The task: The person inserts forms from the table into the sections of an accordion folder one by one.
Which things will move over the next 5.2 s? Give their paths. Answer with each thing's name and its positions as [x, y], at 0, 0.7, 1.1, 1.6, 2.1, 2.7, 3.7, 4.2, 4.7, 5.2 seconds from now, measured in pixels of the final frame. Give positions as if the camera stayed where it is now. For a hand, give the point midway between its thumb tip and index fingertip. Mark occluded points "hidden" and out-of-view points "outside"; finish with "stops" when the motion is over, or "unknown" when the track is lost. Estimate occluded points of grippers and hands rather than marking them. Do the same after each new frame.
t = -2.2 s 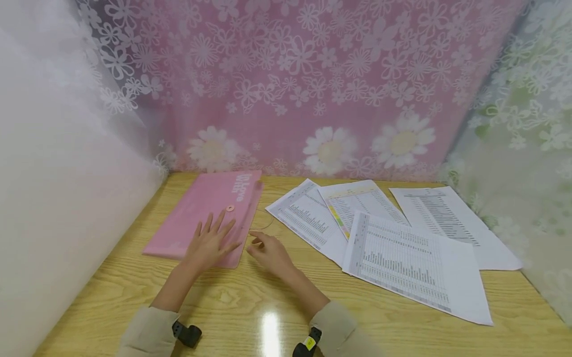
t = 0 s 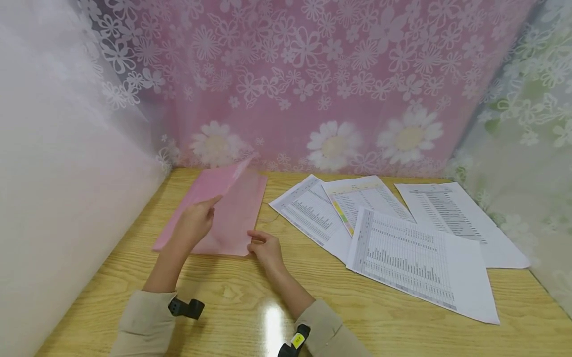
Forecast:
pink accordion folder: [217, 211] [221, 208] [221, 206] [223, 204] [227, 205] stops
left hand: [224, 203] [213, 195] [206, 188] [202, 187] [206, 186] [209, 188] stops
right hand: [254, 240] [258, 234] [262, 231] [266, 228] [269, 228] [272, 225] [310, 213] [378, 210] [414, 215] [421, 226]

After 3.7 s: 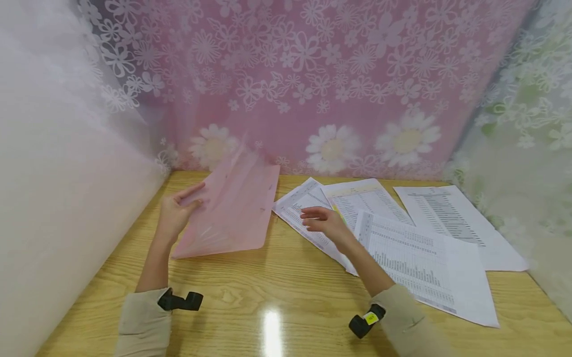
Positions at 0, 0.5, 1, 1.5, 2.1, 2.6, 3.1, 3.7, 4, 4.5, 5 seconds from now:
white form with gray-bordered table: [419, 265] [419, 265] [419, 265] [416, 264] [414, 263] [411, 270] [404, 260] [388, 259] [382, 253] [365, 237] [357, 229]
right hand: [309, 216] [378, 213] [413, 217] [420, 228] [424, 231] [427, 236] [428, 235] [410, 241] [405, 238] [393, 230] [386, 222]

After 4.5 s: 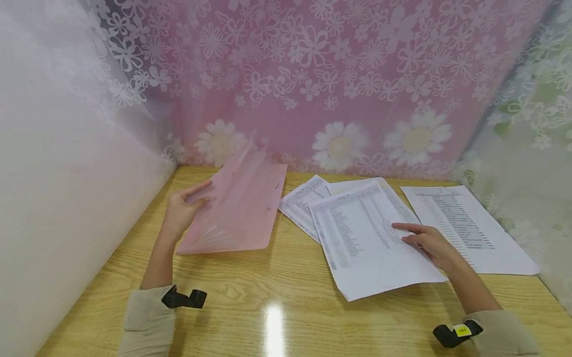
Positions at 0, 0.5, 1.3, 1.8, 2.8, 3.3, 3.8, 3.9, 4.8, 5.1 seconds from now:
pink accordion folder: [236, 205] [237, 208] [238, 209] [240, 210] [239, 212] [232, 216] [228, 220] [227, 220] [230, 224] [230, 224]
white form with gray-bordered table: [372, 237] [364, 228] [348, 209] [340, 196] [305, 188] [291, 190] [284, 187] [282, 188] [273, 189] [269, 190]
left hand: [217, 191] [219, 193] [221, 195] [223, 195] [226, 197] [226, 197] [228, 198] [228, 198] [232, 199] [233, 199]
right hand: [400, 230] [393, 222] [384, 206] [377, 193] [347, 184] [331, 184] [323, 181] [322, 180] [310, 180] [306, 182]

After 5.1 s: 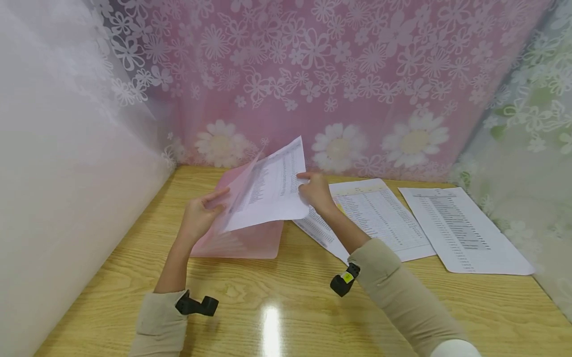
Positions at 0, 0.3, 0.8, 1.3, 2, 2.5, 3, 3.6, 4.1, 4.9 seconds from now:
pink accordion folder: [231, 223] [231, 223] [231, 223] [231, 223] [237, 223] [237, 224] [238, 220] [238, 220] stops
white form with gray-bordered table: [270, 189] [269, 187] [268, 189] [264, 193] [262, 186] [266, 188] [256, 193] [253, 192] [253, 195] [249, 196]
right hand: [306, 182] [305, 182] [301, 185] [292, 185] [287, 188] [290, 186] [277, 191] [275, 185] [271, 191] [264, 195]

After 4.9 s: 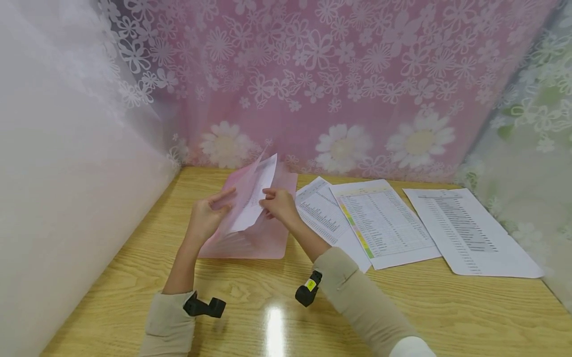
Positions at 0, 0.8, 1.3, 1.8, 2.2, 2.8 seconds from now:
right hand: [267, 196] [278, 186] [317, 183] [365, 186] [399, 195] [459, 212]

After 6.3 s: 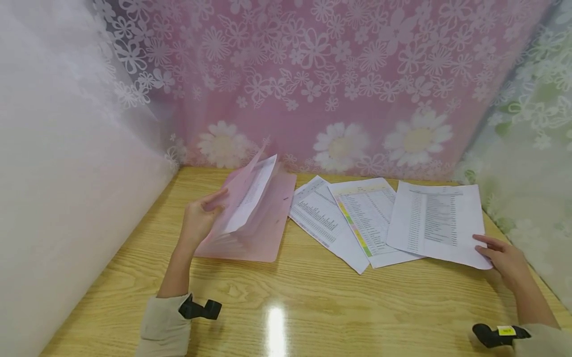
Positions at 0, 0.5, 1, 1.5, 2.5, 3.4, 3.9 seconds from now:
white form with dark text columns: hidden hidden [422, 214] [405, 210] [366, 200] [340, 194] [325, 192]

